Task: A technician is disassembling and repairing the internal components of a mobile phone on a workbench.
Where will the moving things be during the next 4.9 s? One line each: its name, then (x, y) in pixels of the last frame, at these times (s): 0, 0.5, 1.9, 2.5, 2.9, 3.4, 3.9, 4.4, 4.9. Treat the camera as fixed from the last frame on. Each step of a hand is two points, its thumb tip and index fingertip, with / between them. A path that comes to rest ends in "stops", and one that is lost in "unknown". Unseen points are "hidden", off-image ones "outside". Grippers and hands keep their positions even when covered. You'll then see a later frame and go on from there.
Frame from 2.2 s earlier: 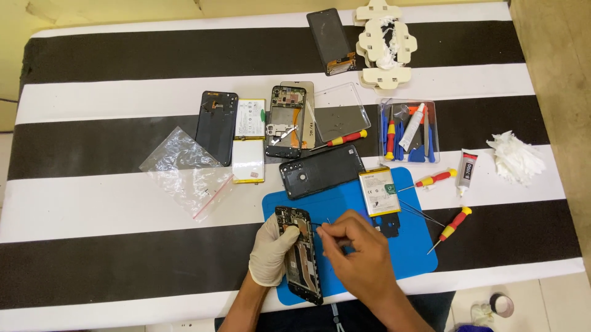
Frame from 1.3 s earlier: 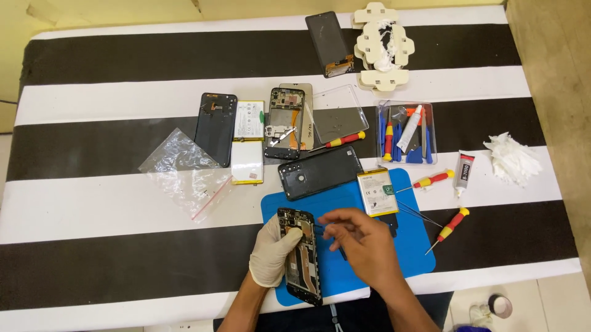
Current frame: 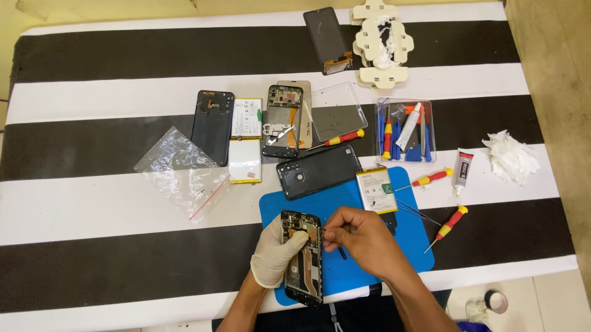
opened phone chassis with copper strip: (303, 258) (304, 258) (302, 257) (293, 262) (284, 265) (283, 265) (296, 260) stops
black SIM card tray: (324, 234) (328, 236) (346, 237) (342, 234) (327, 244) (332, 248) (335, 225) (318, 239) (317, 243)
left hand: (307, 231)/(306, 224) (306, 231)/(306, 223) (303, 229)/(302, 221) (291, 229)/(296, 228) (284, 235)/(291, 239) (285, 235)/(291, 238) (294, 236)/(307, 219) (299, 237)/(305, 225) (298, 234)/(300, 229)
right hand: (323, 230)/(326, 236) (331, 234)/(333, 240) (352, 239)/(361, 246) (342, 239)/(356, 243) (329, 249)/(342, 253) (336, 243)/(330, 238) (331, 233)/(331, 252) (321, 243)/(313, 249) (319, 246)/(318, 249)

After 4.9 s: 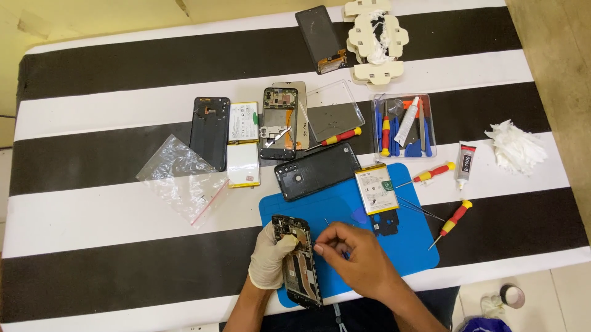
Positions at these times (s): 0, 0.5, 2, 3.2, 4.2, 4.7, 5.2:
opened phone chassis with copper strip: (297, 261) (297, 261) (301, 259) (302, 260) (303, 260) (295, 259) (281, 264)
black SIM card tray: (315, 244) (320, 241) (321, 230) (323, 232) (324, 233) (339, 234) (322, 225)
left hand: (297, 236)/(299, 231) (295, 237)/(304, 224) (300, 231)/(300, 224) (306, 235)/(304, 225) (307, 237)/(306, 223) (290, 232)/(297, 227) (269, 235)/(278, 236)
right hand: (317, 247)/(316, 251) (330, 243)/(333, 251) (333, 234)/(336, 240) (332, 232)/(337, 241) (333, 232)/(337, 241) (355, 236)/(357, 242) (329, 229)/(329, 225)

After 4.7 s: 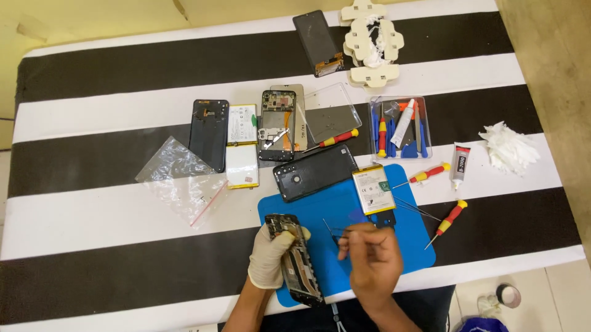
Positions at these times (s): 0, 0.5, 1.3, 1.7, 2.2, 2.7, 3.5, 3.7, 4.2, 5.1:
opened phone chassis with copper strip: (295, 259) (281, 265) (289, 262) (281, 267) (290, 260) (302, 256) (305, 252) (306, 251) (305, 250) (301, 245)
black SIM card tray: (338, 234) (321, 226) (318, 225) (318, 226) (323, 224) (314, 228) (319, 221) (319, 221) (318, 220) (315, 212)
left hand: (290, 233)/(296, 227) (269, 236)/(278, 236) (277, 235)/(281, 234) (266, 238)/(273, 240) (279, 236)/(280, 233) (296, 227)/(289, 223) (303, 224)/(297, 221) (303, 222)/(298, 218) (303, 222)/(295, 219) (300, 214)/(298, 209)
right hand: (354, 236)/(356, 242) (328, 229)/(328, 226) (326, 228)/(326, 225) (326, 229)/(326, 225) (328, 229)/(328, 224) (326, 232)/(329, 235) (330, 222)/(332, 230) (330, 221)/(334, 231) (329, 220)/(335, 230) (324, 214)/(325, 215)

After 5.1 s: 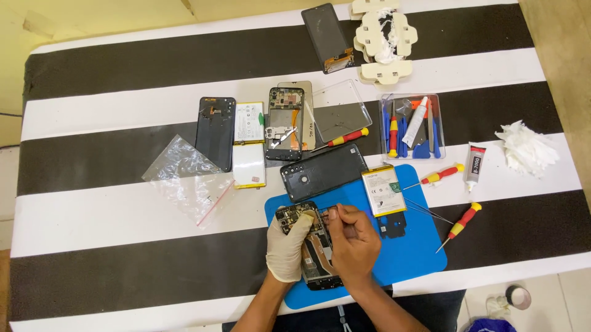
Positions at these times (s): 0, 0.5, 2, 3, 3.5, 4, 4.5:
black SIM card tray: (324, 213) (325, 213) (326, 213) (326, 214) (337, 215) (332, 217) (330, 210)
right hand: (333, 216)/(334, 217) (334, 216)/(336, 216) (334, 213)/(336, 223) (335, 213)/(337, 223) (351, 212)/(355, 219) (344, 215)/(343, 209) (341, 218)/(340, 208)

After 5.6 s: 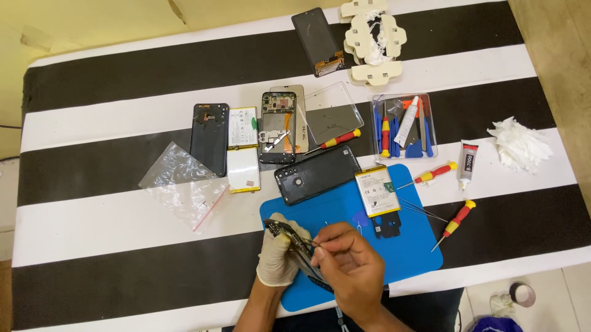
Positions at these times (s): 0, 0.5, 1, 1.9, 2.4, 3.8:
opened phone chassis with copper strip: (299, 253) (294, 254) (294, 253) (298, 266) (291, 270) (293, 268)
black SIM card tray: (310, 242) (305, 246) (305, 242) (329, 217) (319, 218) (326, 204)
small black screwdriver: (336, 244) (336, 244) (336, 244) (336, 244) hidden (343, 229)
left hand: (285, 237)/(284, 233) (282, 242)/(286, 238) (284, 240)/(285, 232) (278, 241)/(282, 238) (272, 238)/(279, 242) (270, 245)/(275, 249)
right hand: (319, 251)/(323, 252) (312, 256)/(316, 255) (313, 250)/(317, 250) (340, 223)/(340, 219) (327, 222)/(329, 218) (343, 239)/(346, 232)

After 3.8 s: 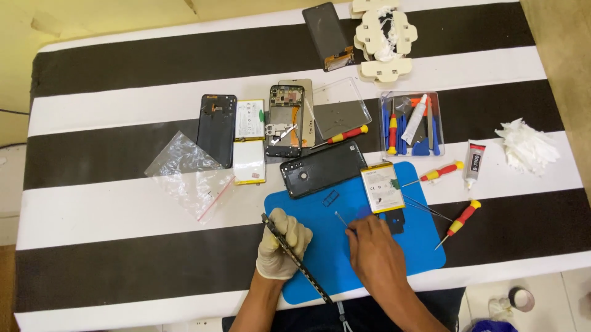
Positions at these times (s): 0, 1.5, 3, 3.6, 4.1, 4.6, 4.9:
small black screwdriver: (346, 224) (306, 267) (307, 255) (308, 254) (309, 252) (312, 256) (308, 259)
left hand: (275, 235)/(279, 240) (282, 233)/(284, 235) (287, 242)/(285, 234) stops
right hand: (346, 234)/(349, 227) (302, 281)/(314, 283) (309, 271)/(318, 268) (311, 265)/(320, 264) (310, 267)/(318, 268) (312, 266)/(316, 262) (301, 277)/(313, 277)

